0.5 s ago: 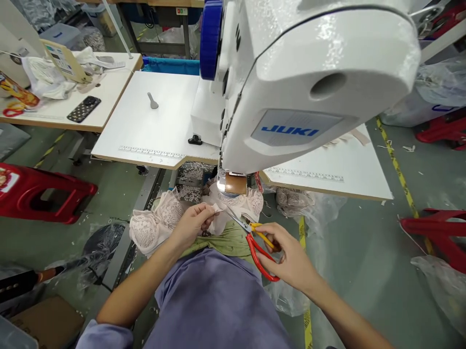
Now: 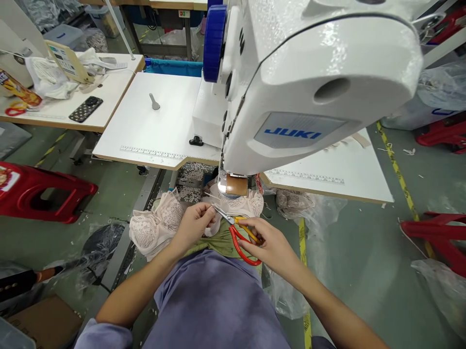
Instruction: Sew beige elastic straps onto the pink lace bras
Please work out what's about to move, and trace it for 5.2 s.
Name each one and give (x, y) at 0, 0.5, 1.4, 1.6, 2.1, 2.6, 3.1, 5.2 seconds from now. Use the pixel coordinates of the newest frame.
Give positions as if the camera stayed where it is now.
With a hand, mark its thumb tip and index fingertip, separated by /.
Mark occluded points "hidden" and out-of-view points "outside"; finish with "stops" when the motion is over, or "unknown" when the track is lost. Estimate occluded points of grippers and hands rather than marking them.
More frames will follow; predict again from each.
red and yellow scissors: (241, 234) (293, 185) (309, 157) stops
pink lace bra: (233, 207) (235, 205) (238, 220) (226, 202) (221, 192) (223, 190) (218, 189) (228, 204)
beige elastic strap: hidden hidden (265, 196) (251, 180) hidden hidden hidden hidden
left hand: (217, 208)/(215, 218) (218, 206)/(220, 217) (245, 289)/(236, 213) (242, 234)/(234, 191) (227, 208)/(229, 180) (228, 207)/(229, 180) (223, 209)/(222, 185) (195, 193)/(200, 183)
right hand: (241, 238)/(237, 224) (293, 194)/(293, 182) (258, 205)/(244, 207) (248, 183)/(250, 183) (244, 159)/(241, 163) (245, 158)/(242, 161) (253, 163)/(249, 160) unknown

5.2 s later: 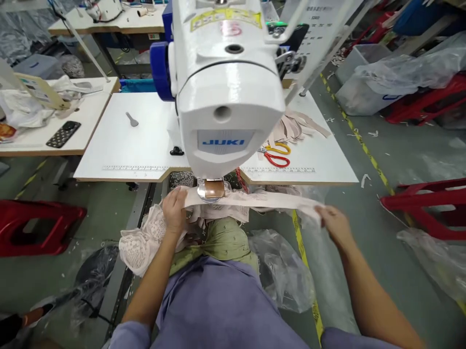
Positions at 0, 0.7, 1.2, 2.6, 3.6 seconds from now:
pink lace bra: (215, 208) (211, 208) (227, 234) (229, 229) (217, 214)
left hand: (182, 202)/(186, 193) (132, 255)/(130, 271) (213, 226)/(210, 232) (239, 213)/(244, 224) (207, 197)/(208, 188)

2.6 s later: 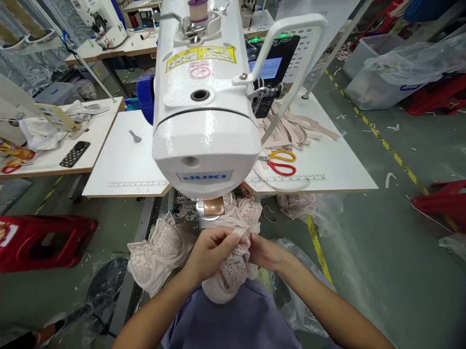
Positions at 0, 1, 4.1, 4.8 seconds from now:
pink lace bra: (232, 252) (219, 234) (218, 241) (222, 237)
beige elastic strap: (244, 233) hidden hidden (267, 174)
left hand: (240, 235)/(247, 247) (207, 216)/(209, 204) (212, 211)/(219, 207) (209, 216)/(216, 209)
right hand: (251, 236)/(236, 239) (220, 184)/(220, 181) unknown

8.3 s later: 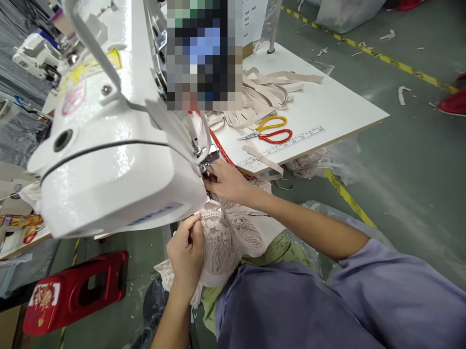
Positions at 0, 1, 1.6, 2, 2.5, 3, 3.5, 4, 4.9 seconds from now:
pink lace bra: (229, 240) (232, 234) (252, 262) (307, 271) (239, 241) (240, 237) (238, 231) (234, 242) (236, 244)
beige elastic strap: (262, 160) (218, 203) (250, 223) (274, 227) (308, 192) (260, 208) (237, 247) (227, 256) (223, 256)
left hand: (196, 224)/(198, 217) (204, 228)/(197, 229) (241, 252)/(246, 251) (298, 276)/(292, 285) (201, 253)/(200, 256) (204, 239)/(209, 234) (228, 254)/(231, 258) (220, 262)/(223, 266) (221, 252)/(220, 255)
right hand: (203, 180)/(201, 179) (253, 49)/(268, 22) (251, 250)/(233, 227) (280, 241)/(263, 229) (337, 154)/(345, 167) (260, 211)/(263, 217) (236, 254)/(237, 258) (236, 274)/(233, 277) (228, 260)/(227, 271)

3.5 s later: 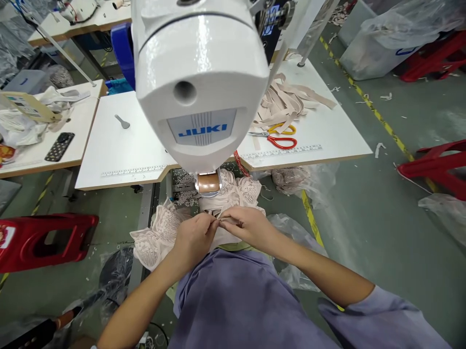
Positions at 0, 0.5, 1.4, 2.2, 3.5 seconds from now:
pink lace bra: (229, 206) (226, 211) (229, 212) (225, 216) (228, 217)
beige elastic strap: (224, 219) (217, 221) (214, 219) (216, 200) (222, 193)
left hand: (216, 222)/(216, 227) (209, 225)/(211, 228) (213, 216)/(211, 218) (205, 208)/(210, 206) (211, 198)/(210, 202)
right hand: (222, 224)/(221, 228) (221, 236)/(217, 239) (217, 224)/(214, 232) (226, 199)/(221, 202) (219, 194)/(216, 197)

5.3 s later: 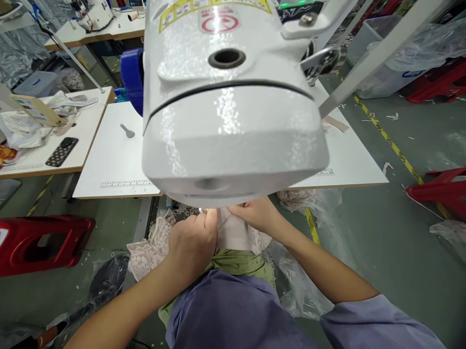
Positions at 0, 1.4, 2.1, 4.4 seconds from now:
pink lace bra: (237, 233) (231, 230) (192, 268) (239, 248)
beige elastic strap: hidden hidden (183, 234) (245, 240)
left hand: (209, 222)/(212, 209) (200, 223)/(195, 212) (167, 243)/(173, 254) (211, 237)/(212, 245)
right hand: (229, 200)/(224, 205) (227, 203)/(225, 184) (184, 247)/(178, 234) unknown

